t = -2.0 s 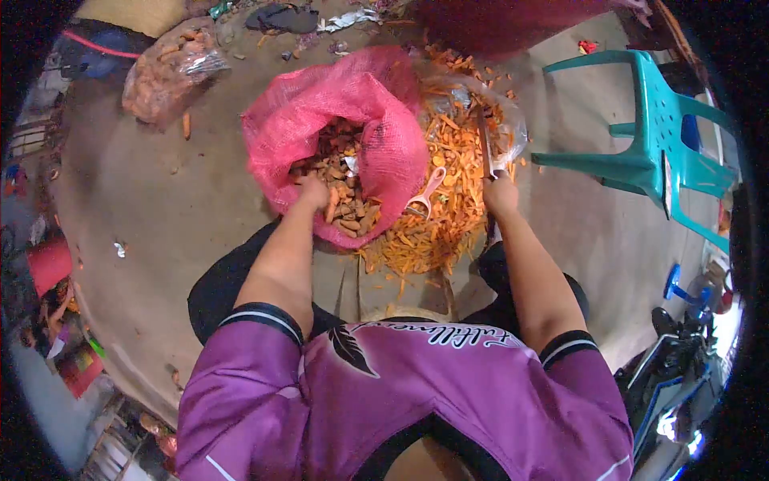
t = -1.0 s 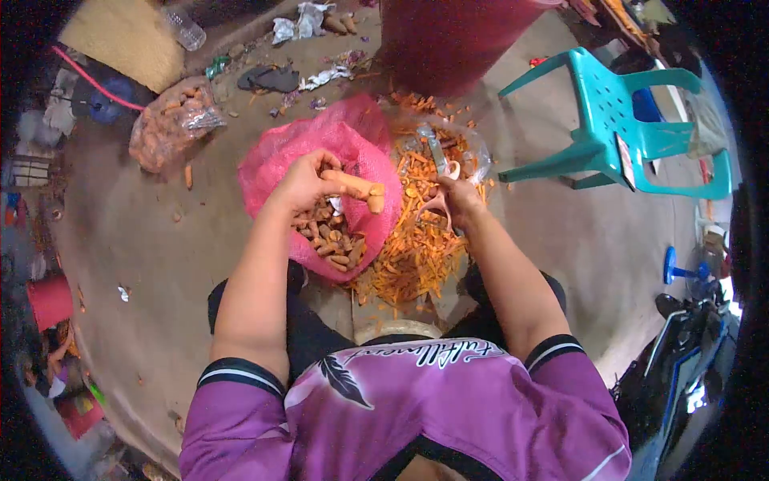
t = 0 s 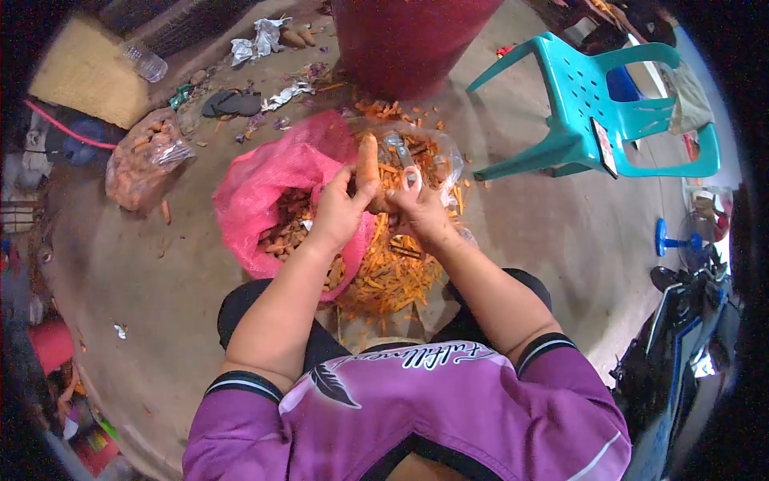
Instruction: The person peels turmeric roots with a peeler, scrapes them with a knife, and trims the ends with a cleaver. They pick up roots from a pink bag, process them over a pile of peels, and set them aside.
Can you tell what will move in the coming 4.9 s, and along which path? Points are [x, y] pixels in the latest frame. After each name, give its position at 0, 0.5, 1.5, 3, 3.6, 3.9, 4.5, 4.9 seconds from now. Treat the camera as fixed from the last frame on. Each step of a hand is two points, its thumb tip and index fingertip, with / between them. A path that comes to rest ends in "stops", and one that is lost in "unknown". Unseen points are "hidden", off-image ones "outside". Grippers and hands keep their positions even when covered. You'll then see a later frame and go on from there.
pink Y-shaped peeler: [408, 214] [396, 228] [392, 233] [427, 181] [419, 189] [479, 153] [475, 157] [417, 199]
large orange turmeric root: [369, 172] [359, 173] [367, 180] [394, 205] [389, 220] [391, 204] [395, 209] [393, 224]
left hand: [379, 182]/[369, 170] [368, 176]/[364, 171] [377, 167]/[377, 182] [387, 183]/[410, 184] [384, 189]/[405, 193] [378, 190]/[401, 197] [380, 192]/[405, 203] [381, 197]/[406, 202]
right hand: [390, 192]/[391, 198] [386, 191]/[376, 209] [377, 221]/[377, 222] [428, 151]/[429, 164] [411, 164]/[418, 168] [475, 128]/[471, 141] [470, 130]/[469, 141] [405, 174]/[411, 182]

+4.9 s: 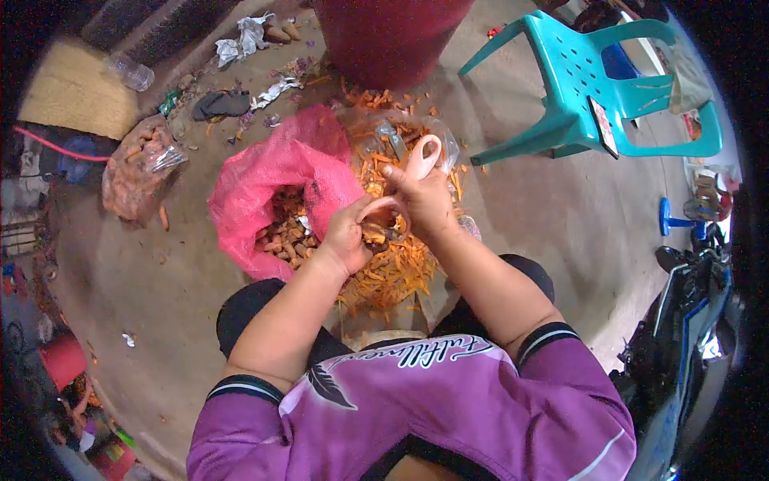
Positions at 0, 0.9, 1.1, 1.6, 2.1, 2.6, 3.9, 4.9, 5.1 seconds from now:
pink Y-shaped peeler: [401, 192] [402, 189] [464, 151] [465, 150] [423, 171] [408, 191] [443, 159] [448, 162] [431, 177]
left hand: [368, 192]/[394, 194] [365, 189]/[386, 189] [368, 193]/[391, 198] [379, 201]/[402, 207] [379, 199]/[401, 206] [374, 192]/[396, 192] [379, 195]/[402, 192] [381, 199]/[402, 207] [383, 204]/[404, 213]
right hand: [389, 167]/[397, 173] [394, 166]/[403, 165] [457, 127]/[460, 136] [460, 129]/[462, 139] [418, 153]/[424, 156] [400, 176]/[406, 172] [446, 138]/[444, 145] [441, 148]/[443, 153] [426, 156]/[432, 161]

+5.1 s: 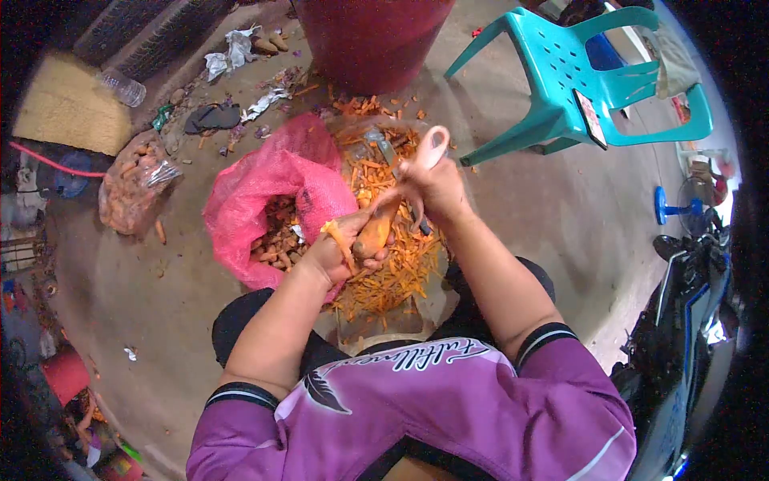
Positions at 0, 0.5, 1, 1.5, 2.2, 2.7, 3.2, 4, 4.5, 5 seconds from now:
pink Y-shaped peeler: [413, 178] [443, 154] [457, 151] [455, 151] [438, 157] [428, 169] [446, 162] [408, 192] [408, 192] [420, 172]
large orange turmeric root: [376, 226] [379, 224] [381, 223] [379, 222] [385, 215] [383, 213] [386, 217] [360, 188] [370, 214] [377, 220]
left hand: [368, 207]/[390, 215] [370, 210]/[391, 212] [375, 212]/[392, 212] [368, 208]/[390, 211] [369, 203]/[385, 205] [392, 232]/[389, 211] [394, 239]/[395, 204] [347, 190]/[353, 171] [380, 228]/[376, 195] [393, 229]/[394, 210]
right hand: [408, 158]/[414, 162] [435, 135]/[437, 144] [450, 130]/[449, 138] [440, 134]/[443, 143] [429, 139]/[433, 149] [431, 140]/[430, 147] [449, 130]/[440, 144] [389, 182]/[380, 183] [388, 185]/[393, 190] [407, 154]/[409, 163]

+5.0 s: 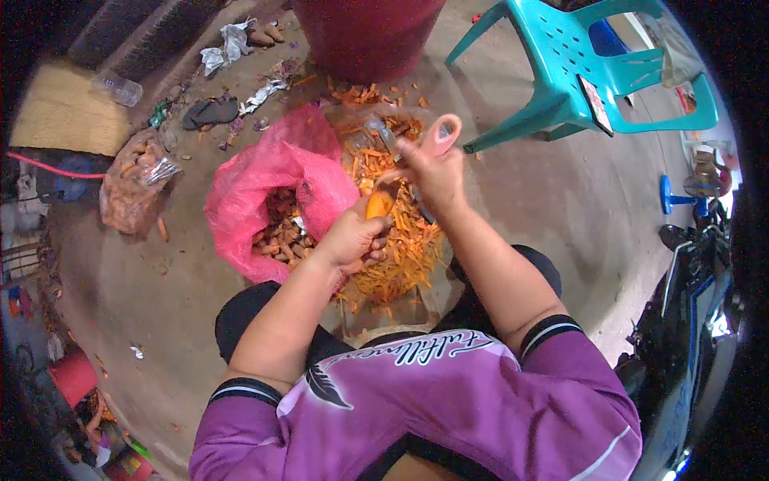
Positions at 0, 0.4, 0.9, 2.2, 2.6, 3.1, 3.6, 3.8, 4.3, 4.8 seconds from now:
pink Y-shaped peeler: [421, 160] [421, 160] [421, 160] [439, 146] [443, 145] [460, 140] [457, 139] [450, 144] [428, 163] [434, 158]
left hand: [393, 220]/[394, 200] [397, 225]/[396, 205] [390, 216]/[395, 213] [389, 222]/[396, 218] [393, 223]/[394, 220] [387, 223]/[400, 220] [381, 215]/[399, 211] [391, 213]/[390, 195] [400, 222]/[392, 193] [394, 231]/[390, 207]
right hand: [406, 142]/[409, 151] [409, 138]/[417, 148] [414, 131]/[418, 141] [428, 126]/[436, 132] [436, 122]/[439, 133] [463, 109]/[465, 120] [463, 110]/[461, 120] [458, 108]/[453, 117] [418, 136]/[422, 144] [419, 138]/[430, 148]

